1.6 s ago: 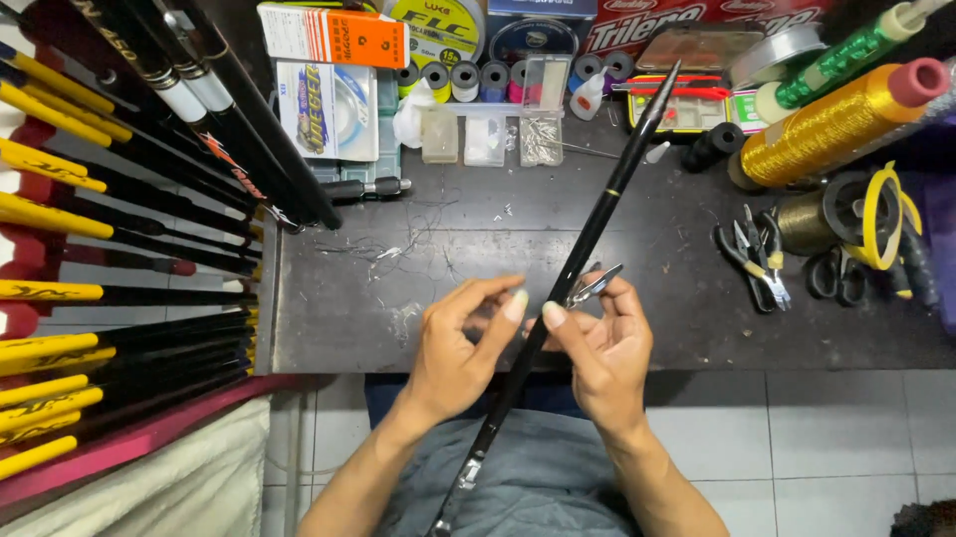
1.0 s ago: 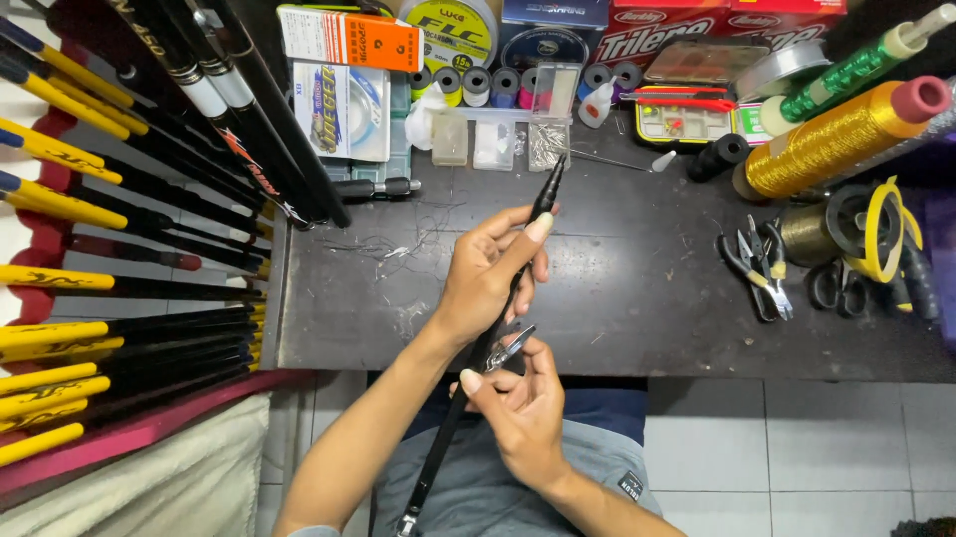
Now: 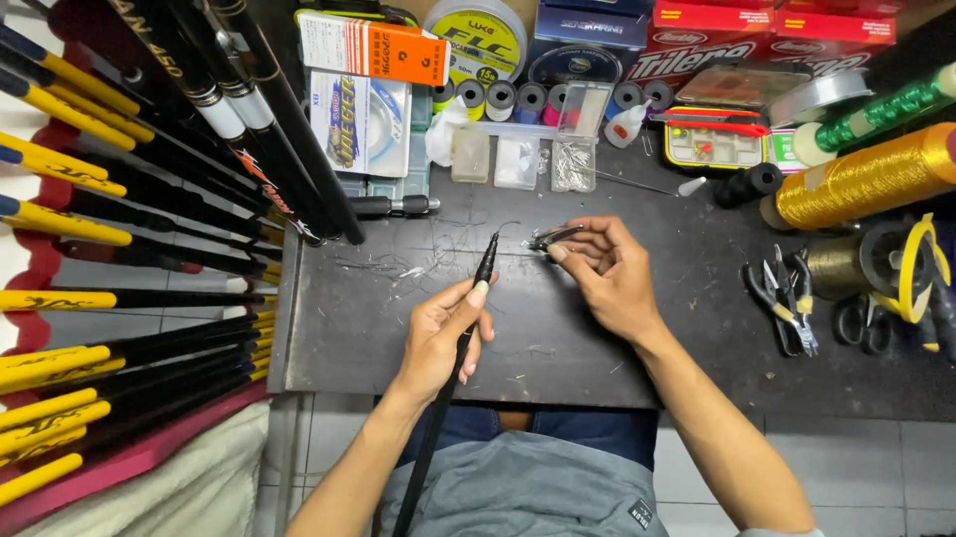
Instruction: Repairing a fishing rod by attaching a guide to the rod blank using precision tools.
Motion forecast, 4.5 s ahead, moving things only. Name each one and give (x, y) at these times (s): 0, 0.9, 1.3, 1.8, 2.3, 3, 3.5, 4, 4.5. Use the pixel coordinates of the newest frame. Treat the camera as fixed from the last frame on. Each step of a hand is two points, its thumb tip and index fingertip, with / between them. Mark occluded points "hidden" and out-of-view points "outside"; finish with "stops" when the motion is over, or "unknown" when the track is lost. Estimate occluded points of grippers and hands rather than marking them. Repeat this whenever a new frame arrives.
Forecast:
silver nail clipper: (554, 237) (556, 239) (556, 238) (557, 235) (557, 233) (559, 232) (559, 231) (550, 171) (555, 162)
right hand: (558, 251)/(572, 223) (547, 251)/(568, 232) (547, 252)/(568, 232) (547, 249)/(568, 230) (555, 246)/(569, 223) (558, 243)/(570, 222) (561, 236)/(574, 220) (543, 177)/(561, 169) (549, 164)/(567, 158)

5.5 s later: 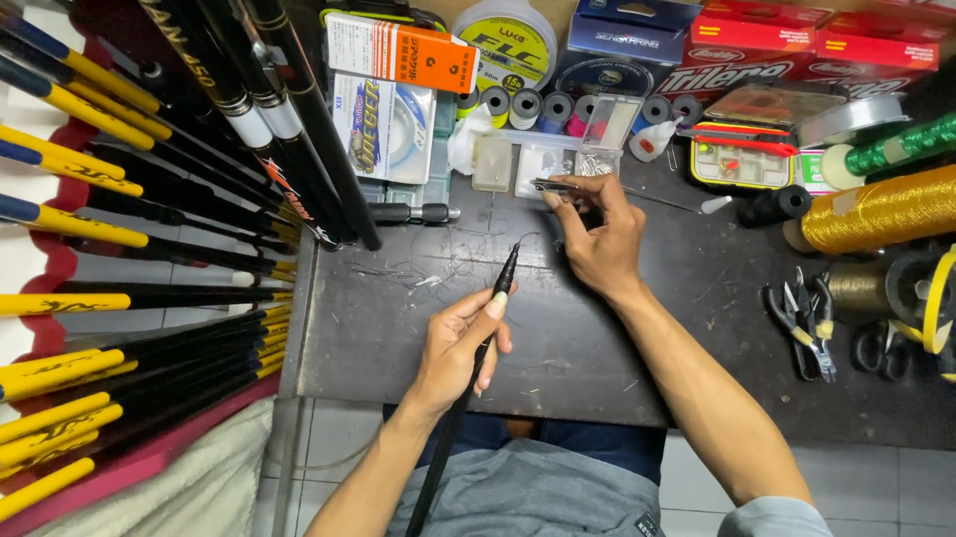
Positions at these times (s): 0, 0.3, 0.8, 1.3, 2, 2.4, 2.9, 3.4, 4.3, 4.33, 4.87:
black telescopic fishing rod: (454, 418) (454, 419) (467, 415) (532, 377) (549, 374) (546, 374) (545, 373) (546, 372) (536, 429) (536, 432) (539, 423)
silver nail clipper: (560, 186) (560, 187) (580, 182) (717, 222) (743, 252) (734, 251) (731, 250) (733, 251) (696, 301) (694, 303) (669, 306)
left hand: (499, 303)/(519, 289) (499, 304)/(519, 290) (511, 293)/(530, 280) (614, 213)/(614, 181) (649, 208)/(644, 170) (648, 202)/(644, 164) (641, 199)/(643, 164) (648, 202)/(644, 163) (620, 290)/(623, 248) (620, 292)/(623, 251) (614, 303)/(619, 267)
right hand: (551, 194)/(566, 185) (552, 194)/(567, 188) (575, 191)/(593, 185) (723, 235)/(755, 235) (747, 267)/(779, 273) (738, 267)/(767, 271) (735, 265)/(764, 271) (735, 266)/(764, 272) (698, 317)/(741, 317) (695, 318)/(737, 317) (662, 314)/(700, 308)

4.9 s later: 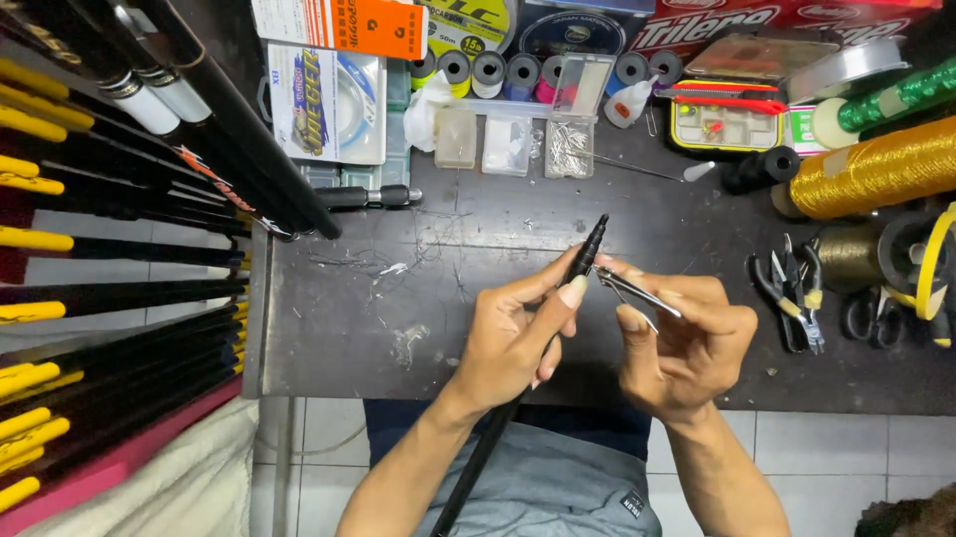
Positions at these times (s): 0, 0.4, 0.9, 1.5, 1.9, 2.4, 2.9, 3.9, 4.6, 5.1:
black telescopic fishing rod: (497, 425) (498, 424) (499, 425) (498, 425) (498, 426) (499, 431) (497, 429) (506, 432) (608, 425) (653, 438)
silver nail clipper: (633, 294) (634, 304) (635, 306) (634, 304) (634, 304) (635, 305) (661, 292) (633, 328) stops
left hand: (575, 293)/(582, 252) (581, 303)/(589, 253) (584, 306)/(591, 255) (582, 303)/(589, 254) (582, 303)/(589, 254) (584, 302)/(591, 256) (582, 297)/(591, 251) (582, 259)/(601, 261) (875, 157)/(848, 188) outside/(882, 203)
right hand: (624, 304)/(664, 297) (634, 323)/(672, 302) (635, 324)/(673, 304) (632, 324)/(671, 304) (632, 322)/(672, 306) (633, 324)/(672, 307) (644, 295)/(667, 255) outside outside/(469, 519) outside/(497, 513)

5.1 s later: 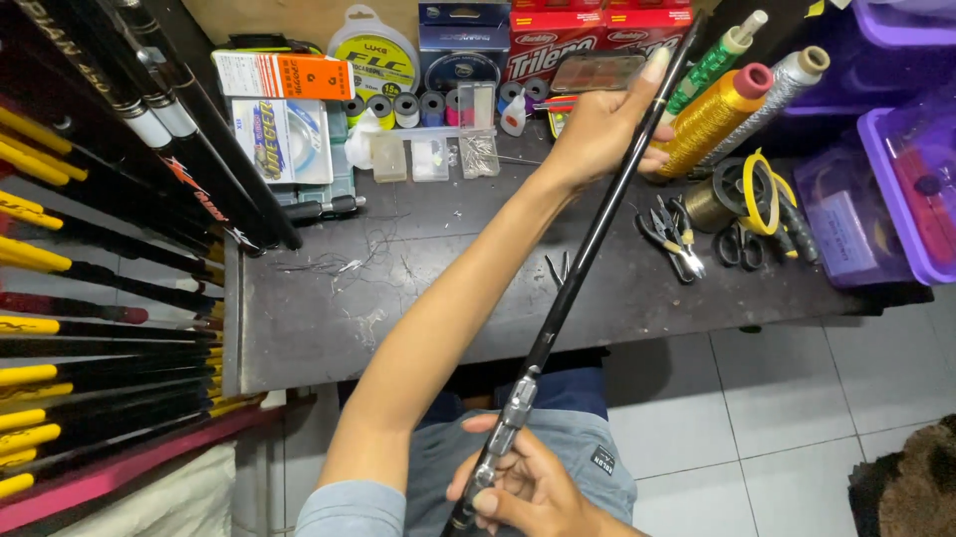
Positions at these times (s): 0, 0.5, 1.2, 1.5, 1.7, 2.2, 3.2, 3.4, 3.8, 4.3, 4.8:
black telescopic fishing rod: (563, 303) (663, 262) (699, 314) (705, 327) (710, 341) (706, 368) (699, 363) (699, 358) (701, 356) (703, 357) (686, 334)
left hand: (663, 63)/(669, 115) (571, 303)/(587, 262) outside outside outside outside outside outside outside outside outside
right hand: (478, 496)/(467, 425) (577, 446)/(563, 345) (669, 452)/(634, 307) (695, 453)/(652, 300) (713, 464)/(665, 301) (737, 462)/(678, 298) (723, 451)/(668, 300) (723, 446)/(668, 297) (727, 441)/(669, 296) (725, 442)/(670, 294) (704, 413)/(648, 287)

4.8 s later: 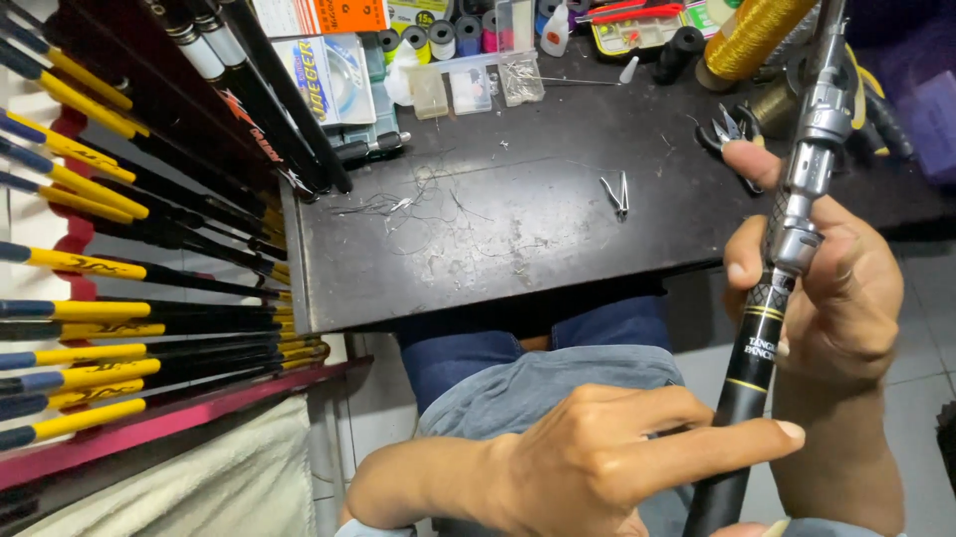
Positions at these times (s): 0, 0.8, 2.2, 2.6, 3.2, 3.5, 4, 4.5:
black telescopic fishing rod: (810, 167) (706, 170) (533, 179) (512, 168) (483, 189) (487, 202) (539, 203) (539, 213)
left hand: (752, 531)/(784, 432) (569, 415)/(566, 309) (587, 52)/(570, 13) (556, 32)/outside (504, 139)/(503, 109) (506, 162)/(503, 149) (555, 178)/(551, 158) (552, 203)/(551, 167)
right hand: (840, 247)/(742, 154) (652, 313)/(626, 225) unknown

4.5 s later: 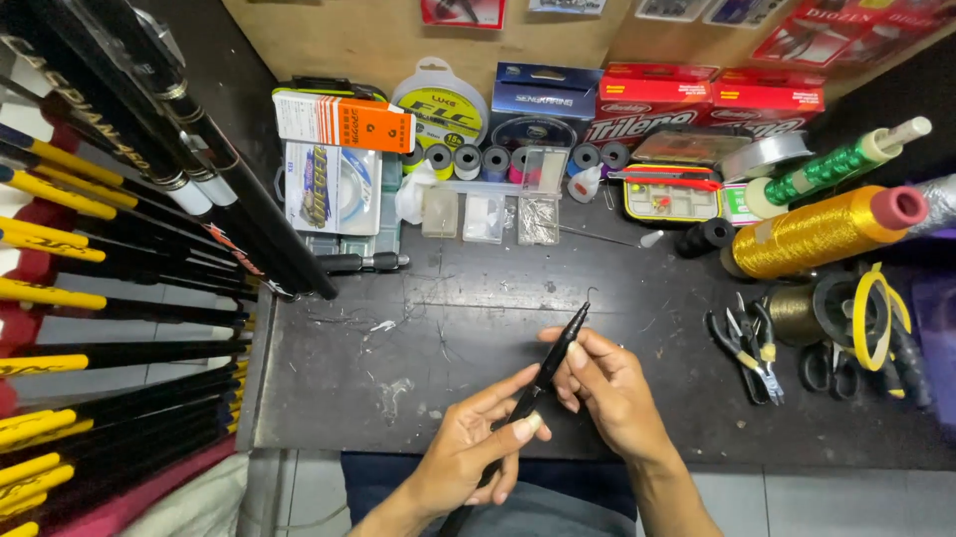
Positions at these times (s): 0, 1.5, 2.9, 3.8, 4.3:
black telescopic fishing rod: (515, 418) (498, 453) (500, 462) (511, 462) (509, 461)
left hand: (528, 424)/(540, 364) (523, 407)/(526, 364) (518, 444)/(527, 383) (521, 462)/(532, 399) (520, 461)/(529, 397)
right hand: (570, 350)/(540, 338) (523, 379)/(510, 399) (613, 276)/(602, 291) (626, 266)/(612, 273) (580, 310)/(574, 312)

